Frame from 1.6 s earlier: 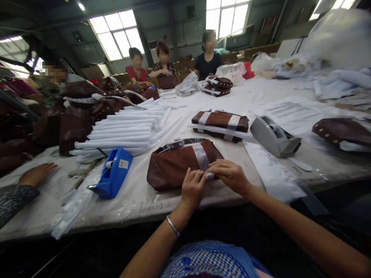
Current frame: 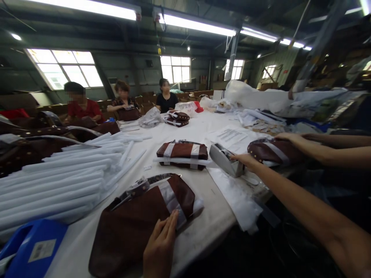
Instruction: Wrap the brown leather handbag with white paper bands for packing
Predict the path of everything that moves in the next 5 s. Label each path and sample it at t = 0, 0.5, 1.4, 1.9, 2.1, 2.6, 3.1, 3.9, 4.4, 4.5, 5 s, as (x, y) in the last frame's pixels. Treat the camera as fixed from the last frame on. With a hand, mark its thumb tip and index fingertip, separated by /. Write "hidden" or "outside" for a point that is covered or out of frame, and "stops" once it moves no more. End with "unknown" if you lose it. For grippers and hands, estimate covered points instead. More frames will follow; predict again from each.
brown leather handbag: (142, 224) (143, 224) (143, 223) (143, 220) (145, 218) (147, 220) (145, 218) (153, 212) (149, 211) (150, 209) (140, 211)
white paper band: (170, 200) (173, 199) (165, 210) (152, 209) (150, 207) (154, 216) (154, 218) (154, 222) stops
left hand: (168, 230)/(177, 212) (167, 230)/(178, 212) (170, 228)/(176, 211) (172, 227)/(175, 211) (172, 226)/(174, 212) (173, 228)/(176, 215) (171, 230)/(177, 213) (112, 272)/(131, 238) (131, 262)/(131, 238) (126, 263)/(127, 238) (116, 258)/(116, 235)
right hand: (230, 156)/(233, 159) (249, 157)/(247, 160) (251, 190)/(241, 191) (177, 211)/(181, 208) (173, 206)/(175, 203) (168, 193)/(172, 183) (158, 196)/(154, 187) (169, 231)/(172, 244) (155, 231)/(153, 226) (154, 233)/(153, 226) (224, 194)/(218, 186)

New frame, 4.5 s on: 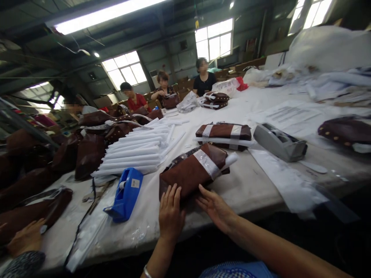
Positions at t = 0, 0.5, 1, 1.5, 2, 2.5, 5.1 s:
brown leather handbag: (193, 172) (185, 172) (186, 171) (184, 170) (169, 162) (169, 158) (211, 176)
white paper band: hidden (264, 162) (269, 162) (254, 174) (218, 191) (200, 191) (184, 167)
left hand: (178, 202)/(178, 187) (173, 197)/(172, 182) (173, 195)/(172, 181) (171, 194)/(169, 179) (162, 187)/(149, 179) (161, 184)/(149, 177) (195, 197)/(201, 188)
right hand: (198, 186)/(196, 184) (267, 174)/(261, 166) (276, 164)/(270, 165) (246, 174)/(244, 165) (221, 206)/(214, 191) (187, 173)/(184, 168) (190, 169)/(183, 168)

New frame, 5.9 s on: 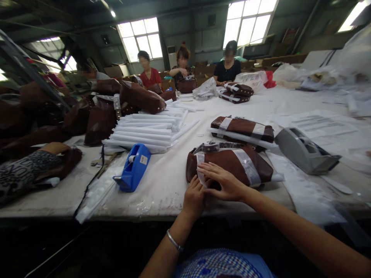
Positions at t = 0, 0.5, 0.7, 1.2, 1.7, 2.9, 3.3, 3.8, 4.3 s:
white paper band: (201, 168) (200, 171) (201, 171) (195, 167) (212, 135) (208, 167) (209, 168) (210, 170) (211, 171)
left hand: (210, 189)/(213, 179) (206, 189)/(213, 180) (206, 188)/(214, 180) (203, 190)/(214, 180) (200, 191)/(213, 181) (202, 189)/(215, 180) (201, 190)/(215, 179) (203, 190)/(213, 177) (207, 193)/(216, 186)
right hand: (207, 190)/(198, 170) (207, 166)/(203, 167) (213, 169)/(199, 163) (203, 169)/(193, 168) (209, 138)/(208, 137) (242, 212)/(228, 203) (235, 217)/(222, 214) (236, 237)/(223, 232) (236, 229)/(223, 226)

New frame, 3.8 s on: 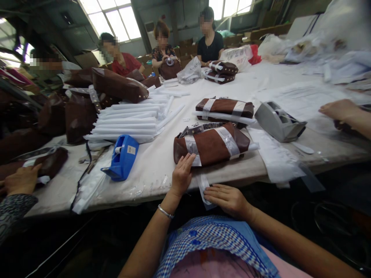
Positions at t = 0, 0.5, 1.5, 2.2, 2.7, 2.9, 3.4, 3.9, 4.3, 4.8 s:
left hand: (189, 169)/(195, 156) (192, 170)/(199, 163) (192, 170)/(197, 167) (189, 168)/(197, 154) (189, 166)/(197, 154) (189, 166)/(198, 154) (189, 166)/(198, 154) stops
right hand: (216, 200)/(205, 199) (214, 193)/(203, 193) (193, 144)/(190, 146) (209, 134)/(206, 129) (291, 115)/(291, 121) (293, 112)/(294, 115) (306, 129)/(300, 137) (322, 141)/(302, 139) (215, 149)/(215, 150) (191, 148)/(193, 142)

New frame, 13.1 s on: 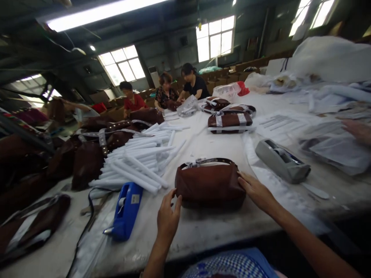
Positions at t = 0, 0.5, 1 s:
left hand: (181, 197)/(177, 188) (193, 203)/(201, 188) (187, 201)/(192, 189)
right hand: (238, 179)/(235, 172) (224, 199)/(213, 186) (223, 197)/(212, 187)

